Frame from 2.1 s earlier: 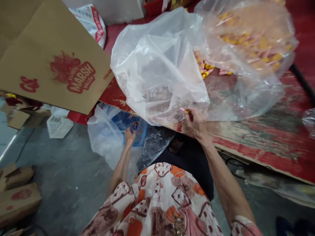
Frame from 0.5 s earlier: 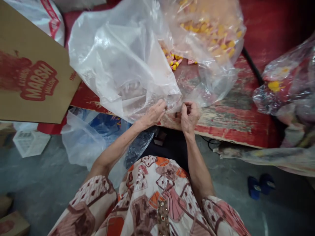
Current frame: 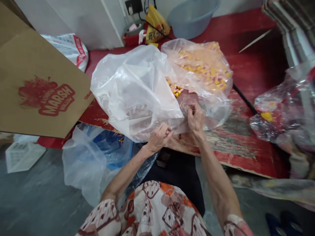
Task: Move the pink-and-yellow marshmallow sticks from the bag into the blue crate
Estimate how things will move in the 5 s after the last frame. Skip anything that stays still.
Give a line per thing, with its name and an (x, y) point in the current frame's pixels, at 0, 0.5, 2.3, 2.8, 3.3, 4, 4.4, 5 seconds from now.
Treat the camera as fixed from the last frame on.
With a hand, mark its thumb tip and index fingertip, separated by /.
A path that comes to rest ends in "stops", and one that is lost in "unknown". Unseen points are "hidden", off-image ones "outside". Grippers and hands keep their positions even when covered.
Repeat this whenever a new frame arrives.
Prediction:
left hand: (170, 133)/(170, 133) (135, 111)/(136, 109) (137, 160)/(143, 146) (141, 147)/(147, 148) (143, 160)/(150, 150) (162, 126)/(165, 126) (170, 129)/(171, 128) (113, 141)/(115, 140)
right hand: (189, 108)/(186, 106) (180, 94)/(177, 92) unknown

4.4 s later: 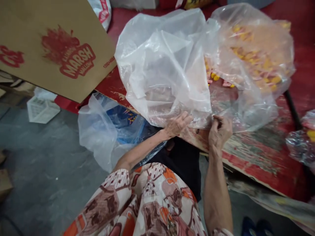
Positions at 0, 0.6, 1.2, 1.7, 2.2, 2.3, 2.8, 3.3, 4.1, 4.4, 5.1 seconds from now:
pink-and-yellow marshmallow stick: hidden hidden hidden hidden hidden hidden hidden (233, 120) (200, 126) (208, 126) hidden
left hand: (188, 120)/(190, 120) (127, 117)/(129, 117) (166, 87)/(167, 85) (165, 85)/(164, 85) (166, 84)/(164, 82) (166, 86)/(164, 82) (161, 93)/(161, 89) (174, 111)/(177, 109) (198, 126)/(202, 113) (188, 116)/(186, 103) (192, 129)/(192, 128)
right hand: (216, 120)/(212, 118) (214, 119)/(211, 118) (212, 80)/(208, 82) (202, 77)/(203, 77) unknown

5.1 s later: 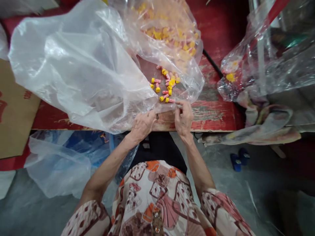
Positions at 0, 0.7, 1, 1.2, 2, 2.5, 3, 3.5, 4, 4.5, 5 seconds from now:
pink-and-yellow marshmallow stick: hidden hidden hidden (141, 125) (118, 130) (124, 130) hidden hidden hidden hidden hidden
pink-and-yellow marshmallow stick: (169, 100) (176, 100) (156, 104) (153, 108) (144, 107) (133, 115) (143, 117) hidden hidden hidden hidden
pink-and-yellow marshmallow stick: hidden hidden hidden hidden hidden (161, 100) (163, 100) (164, 99) (141, 115) (137, 113) (138, 111)
left hand: (153, 119)/(153, 119) (154, 118)/(153, 118) (153, 119)/(153, 118) (134, 115)/(135, 110) (122, 116)/(122, 109) (130, 114)/(129, 113) (142, 115)/(142, 113) (142, 117)/(142, 116) (90, 140)/(90, 138) (99, 82)/(101, 80) unknown
right hand: (176, 108)/(171, 104) (173, 100)/(172, 99) (158, 104)/(160, 107) (151, 107)/(154, 110) (146, 104)/(148, 109) (140, 115)/(139, 117) (166, 101)/(163, 96) (164, 103)/(164, 98) (143, 116)/(141, 112) (141, 116)/(139, 113) (143, 115)/(143, 111)

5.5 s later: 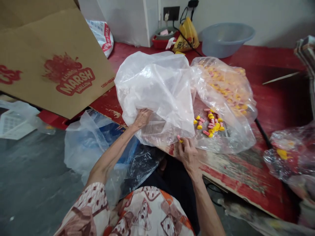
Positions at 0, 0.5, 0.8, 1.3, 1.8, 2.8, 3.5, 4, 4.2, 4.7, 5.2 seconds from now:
pink-and-yellow marshmallow stick: (180, 139) (178, 141) (182, 145) (183, 147) hidden hidden (169, 151) (174, 146) (180, 152) stops
pink-and-yellow marshmallow stick: hidden (209, 134) (209, 134) (209, 134) (208, 134) (184, 141) (184, 145) (185, 145) (189, 146) (186, 147) (189, 143)
left hand: (152, 114)/(153, 114) (163, 130)/(168, 128) (175, 138)/(175, 138) (181, 143)/(180, 143) (185, 149)/(183, 150) (148, 120)/(148, 119) (178, 145)/(177, 142) (181, 137)/(174, 135) (186, 142)/(181, 138) (184, 142)/(182, 140) (188, 142)/(186, 139)
right hand: (182, 142)/(179, 138) (180, 141)/(177, 140) (183, 145)/(181, 143) (214, 142)/(211, 135) (209, 134)/(205, 132) (184, 144)/(181, 141) (185, 144)/(183, 145) (184, 145)/(181, 141) (186, 146)/(183, 141) (208, 130)/(206, 123) (197, 126)/(196, 122)

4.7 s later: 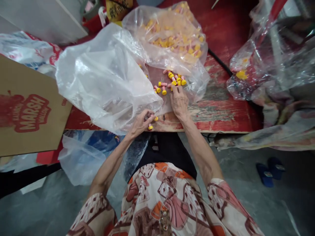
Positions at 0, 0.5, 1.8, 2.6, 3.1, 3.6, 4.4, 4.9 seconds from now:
pink-and-yellow marshmallow stick: hidden (159, 89) (150, 113) (155, 117) (159, 118) hidden hidden (126, 116)
pink-and-yellow marshmallow stick: hidden hidden hidden hidden hidden (170, 98) (151, 108) (153, 109)
left hand: (154, 115)/(153, 115) (158, 113)/(157, 112) (124, 104)/(123, 100) (152, 116)/(153, 116) (158, 115)/(159, 109) (160, 117)/(163, 116) (132, 91)/(130, 94) (124, 107)/(122, 106)
right hand: (173, 92)/(170, 87) (163, 94)/(161, 90) (152, 116)/(149, 114) (154, 119)/(154, 115) (168, 88)/(166, 85) (167, 101)/(166, 97) (149, 109)/(151, 111) (151, 109)/(153, 111)

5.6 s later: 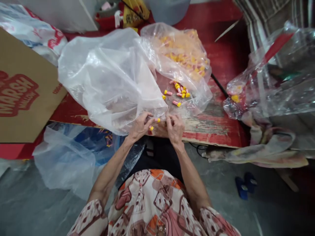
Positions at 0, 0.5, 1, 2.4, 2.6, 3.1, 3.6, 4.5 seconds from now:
pink-and-yellow marshmallow stick: (177, 104) (179, 104) (175, 116) (149, 115) (149, 115) (152, 112) (154, 122) hidden
pink-and-yellow marshmallow stick: (168, 93) (168, 93) (168, 93) (168, 93) (168, 93) (168, 93) (168, 93) (167, 108)
left hand: (154, 118)/(152, 117) (161, 120)/(160, 119) (159, 117)/(157, 116) (104, 141)/(102, 142) (116, 117)/(119, 114) (128, 109)/(125, 104) (154, 121)/(153, 119) (157, 124)/(159, 123)
right hand: (169, 115)/(165, 119) (180, 104)/(177, 101) (176, 118)/(175, 117) (148, 115)/(150, 115) (147, 115)/(150, 115) (151, 114)/(151, 112) (156, 122)/(156, 120) (163, 107)/(165, 109)

